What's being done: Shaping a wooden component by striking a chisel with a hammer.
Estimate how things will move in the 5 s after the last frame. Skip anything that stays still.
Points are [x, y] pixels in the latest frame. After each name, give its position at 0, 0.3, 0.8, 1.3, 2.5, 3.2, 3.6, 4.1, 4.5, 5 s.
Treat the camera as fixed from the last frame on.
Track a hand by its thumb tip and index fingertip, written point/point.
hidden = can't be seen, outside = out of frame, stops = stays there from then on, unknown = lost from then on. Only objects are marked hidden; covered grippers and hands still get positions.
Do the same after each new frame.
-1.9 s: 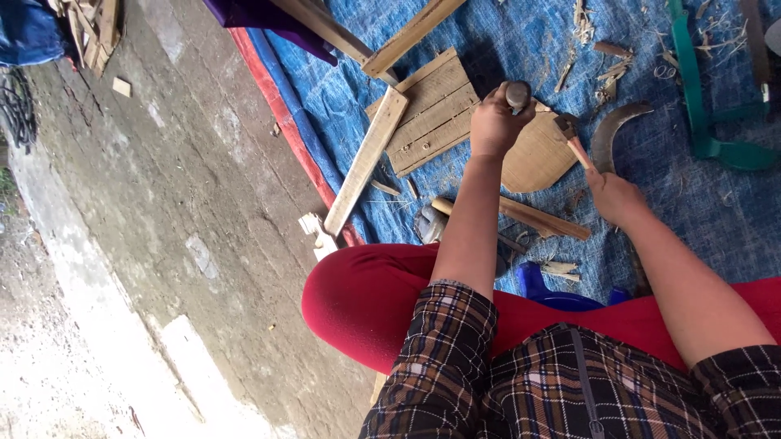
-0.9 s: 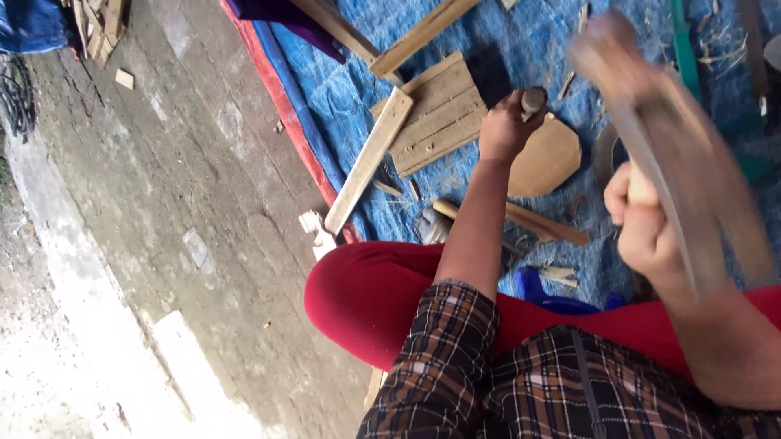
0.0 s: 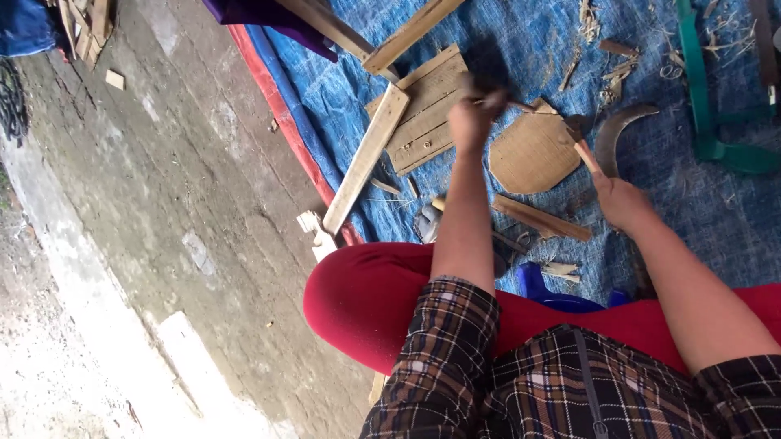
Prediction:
wooden-handled chisel: [494, 99] [465, 110] [502, 101] [522, 101] [531, 98] [533, 103] [529, 88] [483, 100] [509, 99] [513, 96]
claw hammer: [588, 159] [587, 157] [588, 159] [588, 159] [627, 148] [586, 143] [627, 118] [592, 156] [584, 159] [591, 158]
left hand: [505, 94]/[489, 104] [441, 102]/[443, 110] [507, 98]/[491, 107] [540, 106]/[526, 93] [543, 105]/[530, 93] [545, 106]/[533, 95] [544, 98]/[532, 82] [477, 97]/[477, 104] [524, 104]/[510, 110] [534, 103]/[519, 100]
right hand: [596, 172]/[592, 167] [597, 171]/[600, 196] [598, 176]/[602, 197] [598, 175]/[601, 196] [621, 178]/[606, 177] [594, 169]/[592, 170] [633, 149]/[624, 178] [598, 172]/[600, 207] [592, 174]/[598, 208] [598, 171]/[598, 203]

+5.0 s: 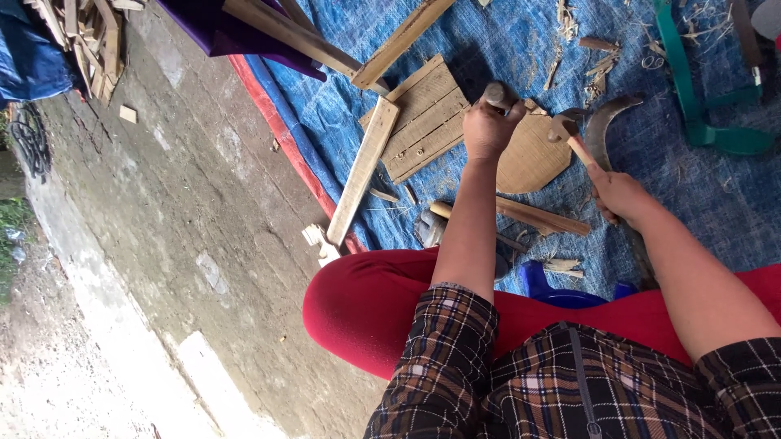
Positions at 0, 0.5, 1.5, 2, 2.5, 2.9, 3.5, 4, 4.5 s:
wooden-handled chisel: [499, 99] [505, 105] [519, 107] [503, 96] [478, 103] [496, 103] [516, 107] [526, 105] [522, 106]
claw hammer: [583, 154] [581, 150] [565, 140] [580, 152] [580, 154] [580, 155] [595, 121] [579, 136] [585, 136]
left hand: [520, 104]/[505, 102] [527, 107]/[509, 99] [531, 107]/[514, 107] [523, 105]/[508, 98] [488, 104]/[484, 108] [520, 106]/[498, 118] [534, 112]/[516, 102] stops
right hand: [592, 166]/[595, 198] [591, 164]/[593, 199] [576, 165]/[573, 170] [585, 165]/[587, 196] [586, 165]/[587, 196] [588, 166]/[588, 196] [604, 149]/[595, 175] [593, 167]/[595, 176] [597, 165]/[591, 181]

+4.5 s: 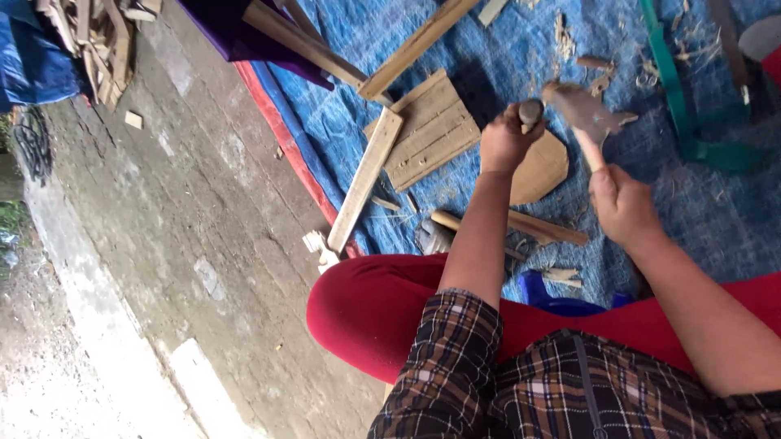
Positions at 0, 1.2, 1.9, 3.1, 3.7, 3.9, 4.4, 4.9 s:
wooden-handled chisel: [530, 116] [485, 124] [509, 118] [515, 111] [486, 122] [496, 118] [505, 122] [518, 125]
claw hammer: [591, 148] [586, 170] [582, 169] [615, 156] [578, 172] [579, 171] [574, 155] [564, 156]
left hand: [542, 120]/[524, 111] [491, 122]/[485, 126] [535, 121]/[505, 123] [538, 117]/[521, 110] [491, 118]/[483, 123] [506, 118]/[494, 123] [524, 125]/[513, 125] [532, 130]/[519, 127]
right hand: [602, 176]/[596, 192] [594, 179]/[594, 211] [596, 175]/[592, 201] [618, 183]/[611, 197] [586, 185]/[596, 212] [590, 185]/[599, 219] [584, 176]/[569, 144] [575, 179]/[577, 188]

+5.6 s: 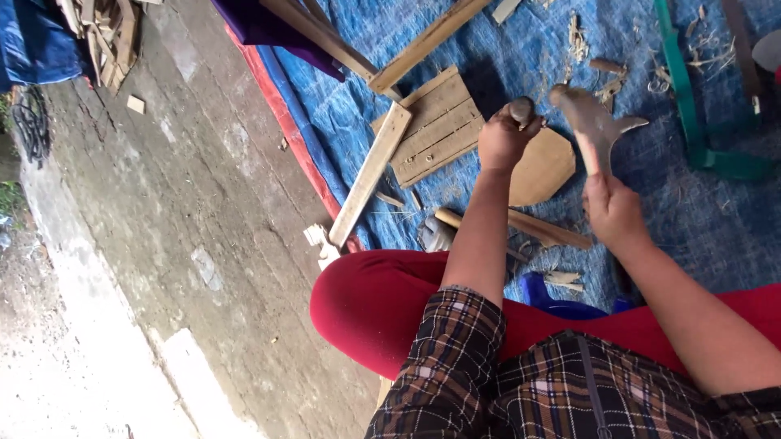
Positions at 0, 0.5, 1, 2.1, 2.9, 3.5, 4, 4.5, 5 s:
wooden-handled chisel: [521, 113] [500, 111] [493, 111] [518, 110] [523, 122] [532, 120] [530, 118] [530, 112] [479, 122]
claw hammer: [591, 152] [588, 170] [589, 167] [587, 166] [598, 129] [611, 173] [611, 180] [600, 136] [588, 170]
left hand: [540, 119]/[526, 110] [517, 117]/[502, 126] [508, 113]/[490, 113] [534, 114]/[512, 108] [538, 129]/[529, 116] [545, 125]/[534, 111] [543, 125]/[530, 109] [544, 122]/[533, 107] [473, 117]/[477, 123]
right hand: [594, 180]/[587, 199] [597, 188]/[606, 209] [595, 186]/[603, 204] [595, 186]/[602, 203] [606, 160]/[598, 183] [604, 198]/[599, 177] [598, 193]/[604, 191] [607, 168]/[599, 193] [596, 187]/[603, 215]

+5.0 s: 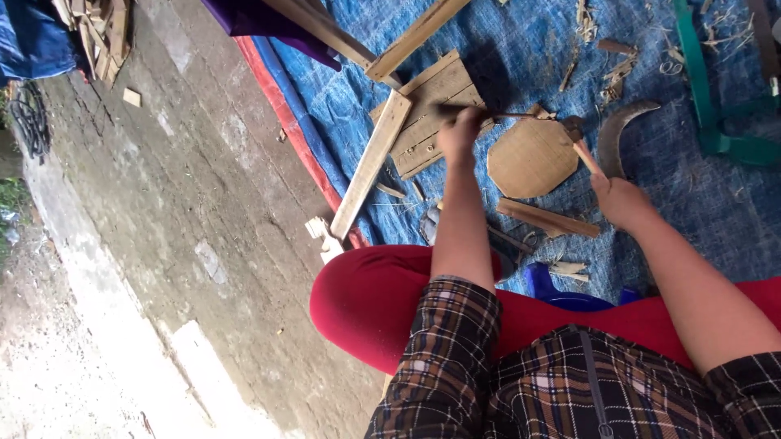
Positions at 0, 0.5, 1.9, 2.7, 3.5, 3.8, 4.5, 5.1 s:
wooden-handled chisel: [476, 113] [498, 95] [506, 98] [511, 103] [519, 116] stops
claw hammer: [588, 160] [586, 160] [587, 160] [586, 159] [584, 148] [614, 152] [571, 157] [569, 153]
left hand: [469, 109]/[473, 115] [511, 99]/[500, 104] [523, 107]/[509, 111] [530, 109]/[509, 106] [531, 125]/[519, 112] [533, 120]/[518, 106] [530, 122]/[509, 96] [536, 119]/[513, 112]
right hand: [597, 176]/[605, 204] [593, 177]/[603, 200] [592, 177]/[603, 196] [592, 176]/[601, 199] [592, 163]/[595, 182] [605, 158]/[603, 111] [580, 180]/[586, 164] [581, 179]/[584, 183]

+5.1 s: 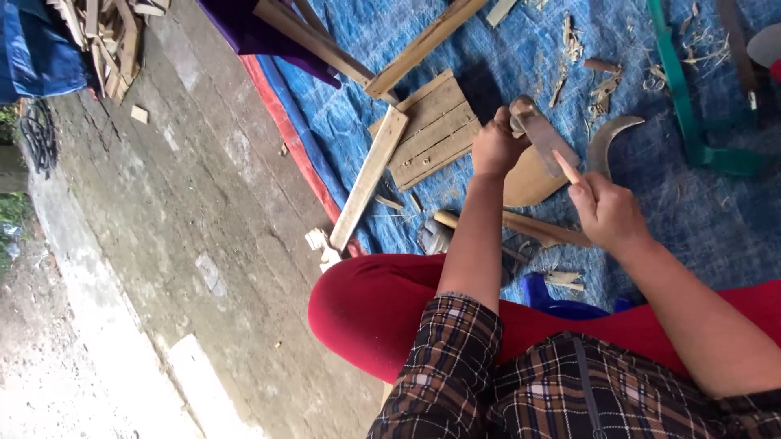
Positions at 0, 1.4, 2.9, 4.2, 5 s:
wooden-handled chisel: [517, 126] [484, 121] [500, 126] [497, 122] [522, 89]
claw hammer: [565, 165] [580, 171] [577, 161] [616, 120] [692, 147]
octagonal wooden disc: [533, 168] [533, 168] [533, 168] [533, 168] [569, 145]
left hand: [533, 131]/[511, 125] [488, 124]/[479, 125] [521, 132]/[508, 128] [515, 127]/[501, 123] [534, 96]/[526, 78]
right hand: [577, 190]/[580, 193] [591, 188]/[599, 217] [587, 180]/[591, 205] [619, 150]/[628, 158] [598, 149]/[598, 143]

